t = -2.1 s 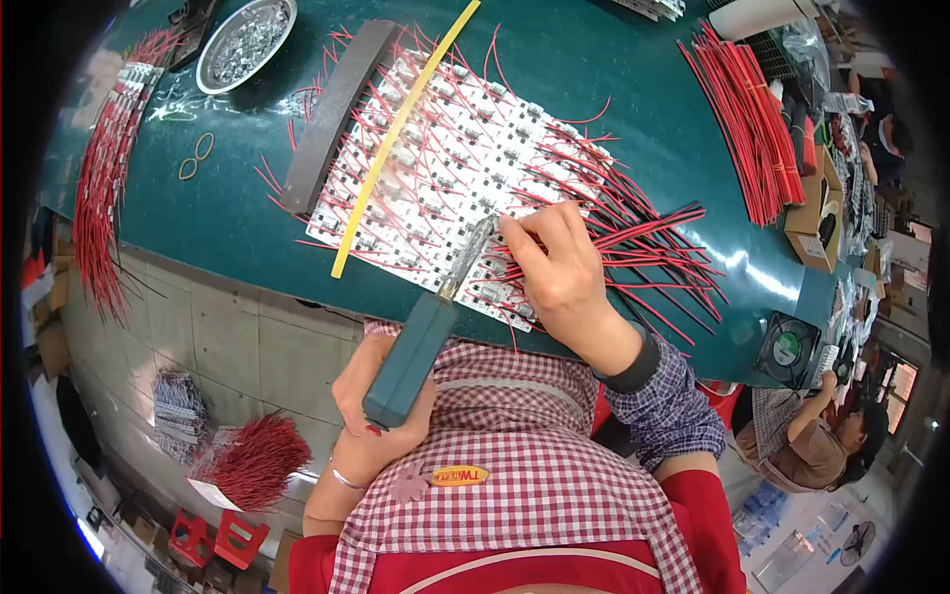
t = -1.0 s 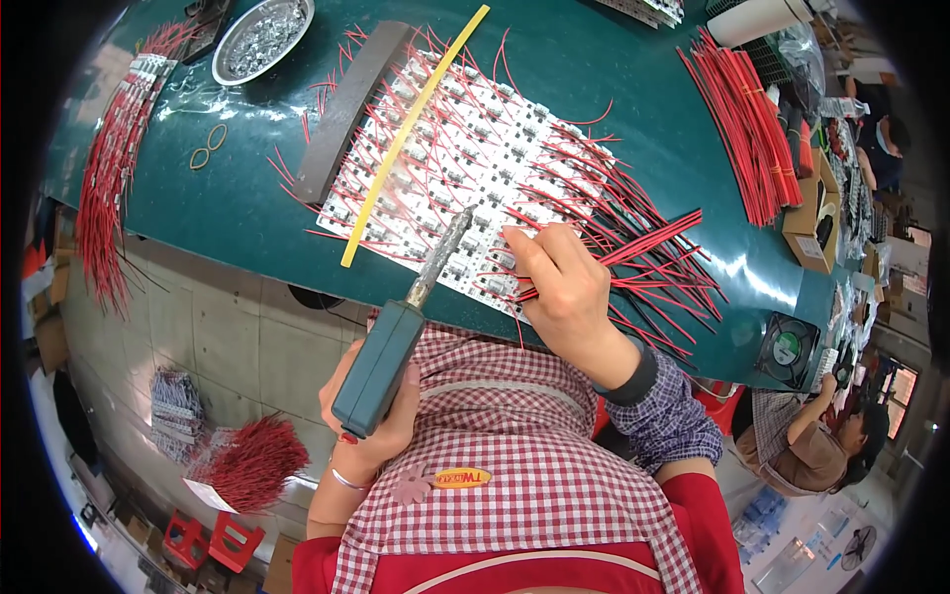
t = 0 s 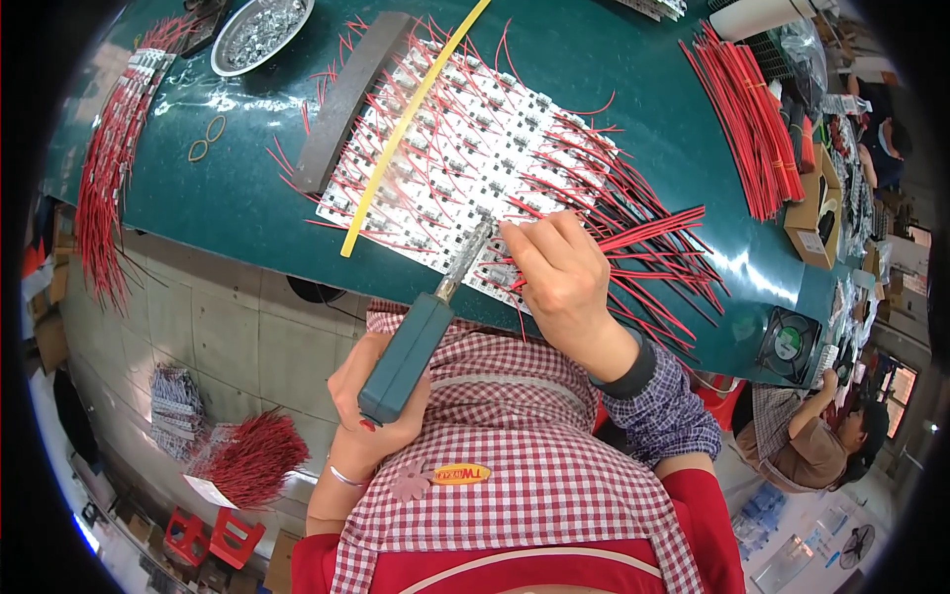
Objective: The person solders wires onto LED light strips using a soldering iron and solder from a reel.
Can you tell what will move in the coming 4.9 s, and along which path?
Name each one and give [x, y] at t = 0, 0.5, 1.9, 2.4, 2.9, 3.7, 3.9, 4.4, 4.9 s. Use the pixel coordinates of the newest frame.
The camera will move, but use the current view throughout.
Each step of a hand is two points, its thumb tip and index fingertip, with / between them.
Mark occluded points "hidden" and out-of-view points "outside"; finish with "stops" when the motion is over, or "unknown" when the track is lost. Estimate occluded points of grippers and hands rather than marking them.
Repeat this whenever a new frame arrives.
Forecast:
dark green soldering gun: [417, 336] [415, 335] [398, 352] [384, 352] [382, 353] [402, 354] [406, 354] [410, 353] [396, 362]
small bunch of red and black wires: [616, 242] [615, 242] [611, 240] [611, 247] [611, 262] stops
left hand: [417, 370]/[406, 351] [415, 370]/[407, 352] [408, 379]/[402, 358] [401, 381]/[390, 358] [399, 383]/[388, 360] [407, 384]/[400, 367] [409, 384]/[402, 369] [406, 389]/[398, 369] [399, 390]/[395, 371]
right hand: [537, 264]/[508, 224] [535, 263]/[506, 223] [533, 254]/[504, 221] [535, 254]/[503, 208] [538, 273]/[498, 225] [522, 268]/[497, 246] stops

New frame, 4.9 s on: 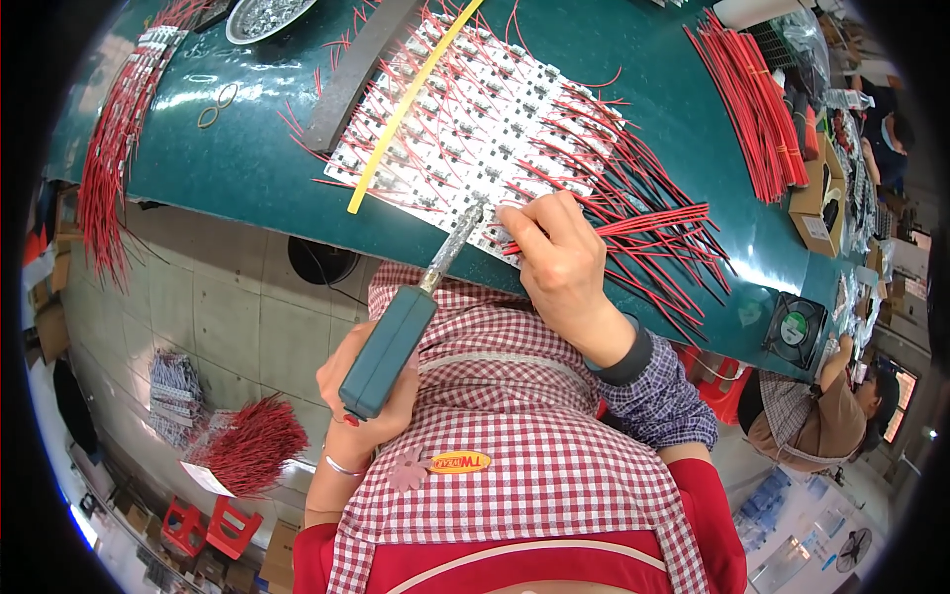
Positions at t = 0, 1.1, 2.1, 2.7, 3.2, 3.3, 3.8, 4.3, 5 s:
dark green soldering gun: [399, 328] [380, 338] [381, 344] [388, 344] [399, 342] [400, 342] [390, 349] [397, 345] [326, 347]
small bunch of red and black wires: [615, 229] [617, 225] [608, 251] [608, 257] [604, 258] stops
left hand: [401, 359]/[398, 338] [400, 367]/[391, 345] [397, 374]/[388, 353] [402, 375]/[393, 354] [403, 372]/[396, 355] [402, 374]/[396, 355] [399, 374]/[394, 357] [403, 373]/[396, 356] [363, 375]/[346, 344]
right hand: [530, 234]/[505, 211] [537, 240]/[518, 219] [521, 243]/[500, 221] [524, 251]/[495, 229] [509, 257]/[496, 233] stops

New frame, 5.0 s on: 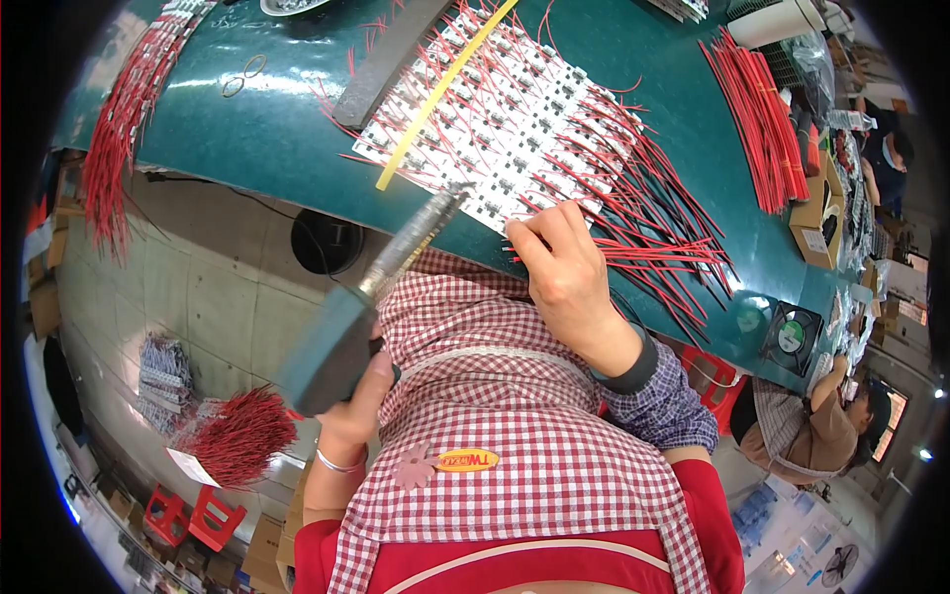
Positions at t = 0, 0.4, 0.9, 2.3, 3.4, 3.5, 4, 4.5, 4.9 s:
dark green soldering gun: [341, 324] [189, 172] [190, 58] [191, 70] stops
long yellow strip: [441, 85] [441, 85] [441, 85] [402, 45] [378, 280] [378, 280] [396, 263] [460, 144] [485, 108]
small bunch of red and black wires: [619, 255] [668, 245] [726, 88] [719, 127] stops
left hand: [373, 358]/[358, 325] [225, 206]/[229, 173] [199, 53]/[211, 52] [342, 179]/[338, 181] [333, 378]/[341, 392] [334, 378]/[342, 391] [354, 363]/[367, 376] [401, 245]/[397, 237] [423, 195]/[425, 185]
right hand: [525, 254]/[514, 225] [580, 240]/[560, 203] [702, 97]/[711, 80] [530, 116]/[520, 68] [539, 108]/[536, 67] [538, 107]/[537, 68] [539, 109]/[536, 69] [553, 107]/[550, 63] [577, 89]/[569, 60]

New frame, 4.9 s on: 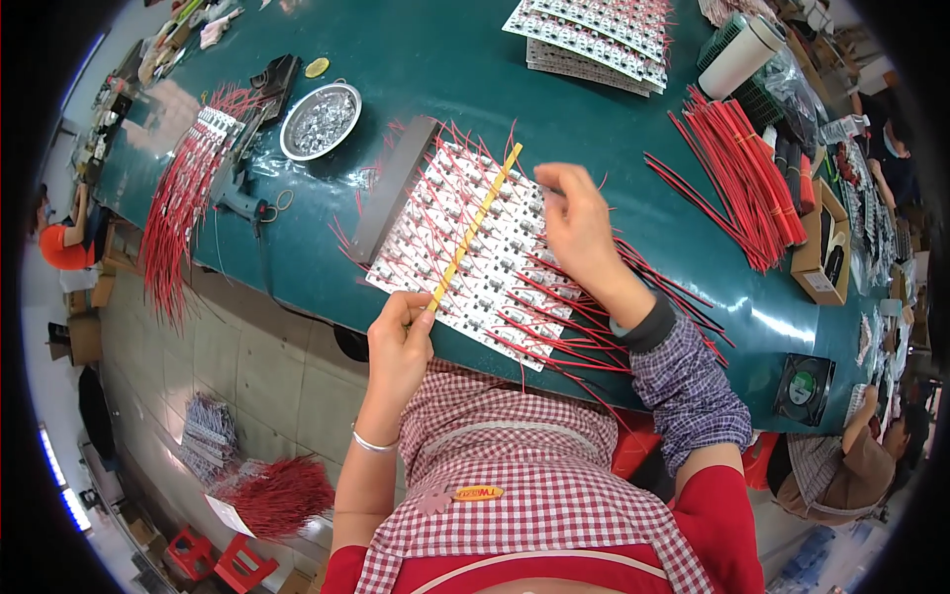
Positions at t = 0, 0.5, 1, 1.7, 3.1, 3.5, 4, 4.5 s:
dark green soldering gun: [230, 190] [230, 190] [230, 190] [230, 190] [230, 190] [231, 186] [200, 204] [310, 231]
long yellow strip: [475, 227] [483, 231] [494, 235] [508, 239] [361, 139] stops
small bunch of red and black wires: [695, 196] [695, 196] [695, 196] [695, 196] [705, 182] [706, 181] [695, 155] [655, 240]
left hand: [427, 309]/[429, 300] [430, 316]/[432, 307] [442, 332]/[443, 316] [450, 353]/[466, 315] [258, 231]/[250, 217] [259, 197]/[240, 221] [228, 218]/[219, 225] [335, 277]/[327, 233]
right hand: [551, 198]/[540, 172] [547, 157]/[518, 150] [555, 164]/[527, 162] [595, 200]/[544, 178] [713, 191]/[709, 179] [713, 190]/[709, 178] [626, 182]/[625, 166] [594, 209]/[583, 187]

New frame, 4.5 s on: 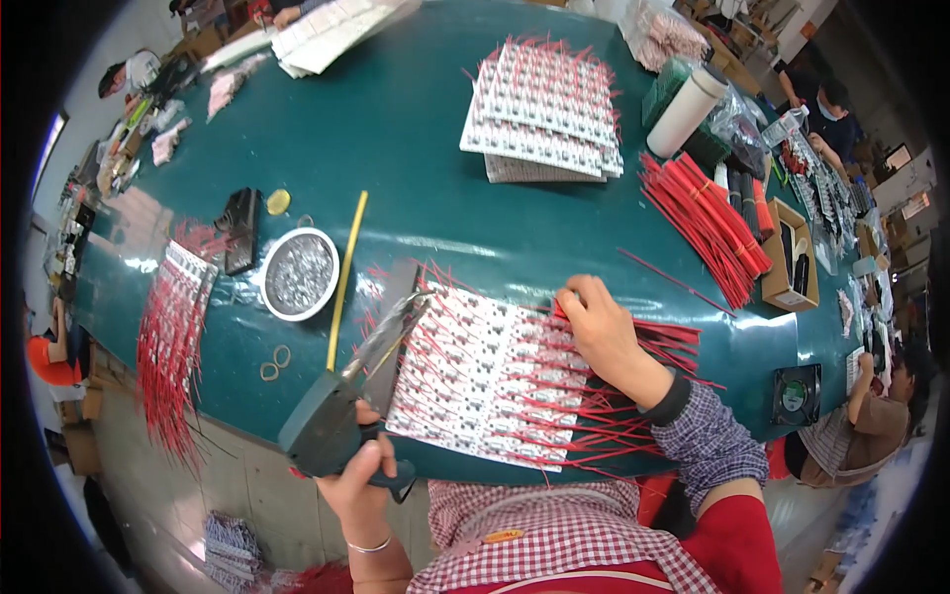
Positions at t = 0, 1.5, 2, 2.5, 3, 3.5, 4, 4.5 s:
dark green soldering gun: [332, 413] [458, 384] [462, 383] [463, 383] [449, 394] [451, 395] [463, 385] [448, 393]
small bunch of red and black wires: [635, 330] [605, 322] stops
left hand: [364, 442]/[341, 400] [466, 428]/[458, 410] [466, 428]/[460, 415] [462, 431]/[455, 418] [460, 438]/[451, 416] [463, 439]/[453, 417] [469, 432]/[461, 413] [461, 436]/[451, 414]
right hand: [575, 312]/[562, 296] [539, 338]/[524, 316] [536, 341]/[525, 318] [537, 340]/[525, 316] [547, 341]/[524, 319] [551, 342]/[520, 318] [539, 340]/[526, 319] [539, 338]/[527, 318]

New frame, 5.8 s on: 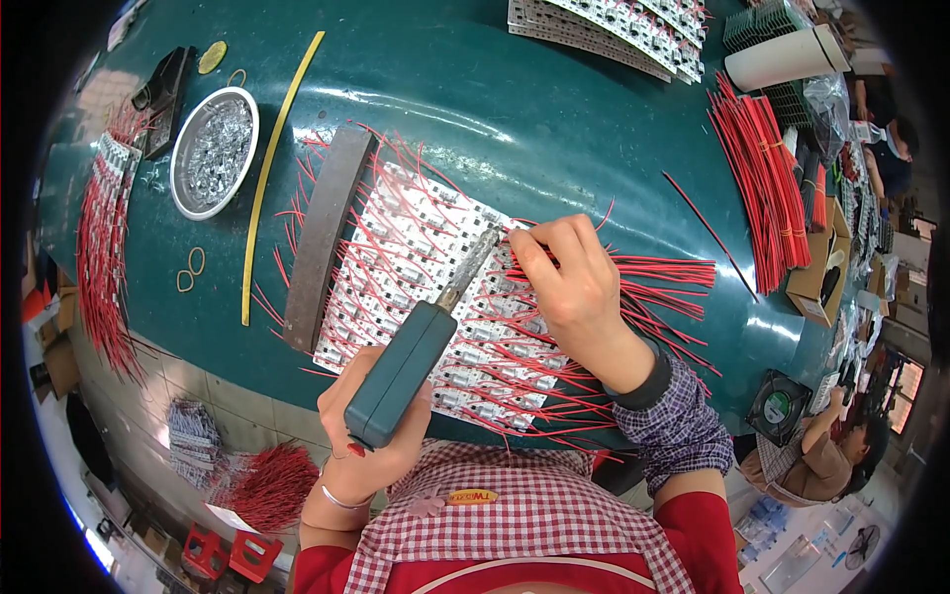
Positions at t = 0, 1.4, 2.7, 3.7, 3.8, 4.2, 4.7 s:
dark green soldering gun: [416, 347] [398, 372] [410, 376] [398, 379] [394, 381] [384, 387] [386, 386]
small bunch of red and black wires: [625, 267] [616, 283] [611, 283] [608, 293] [613, 297] stops
left hand: [415, 391]/[411, 368] [408, 410]/[400, 382] [412, 410]/[405, 395] [407, 414]/[403, 393] [406, 416]/[399, 395] [401, 416]/[391, 395] [402, 419]/[392, 400]
right hand: [528, 265]/[518, 236] [522, 288]/[508, 257] [515, 291]/[507, 255] [517, 293]/[505, 255] [518, 296]/[499, 256] [522, 302]/[496, 252] [531, 311]/[495, 273]

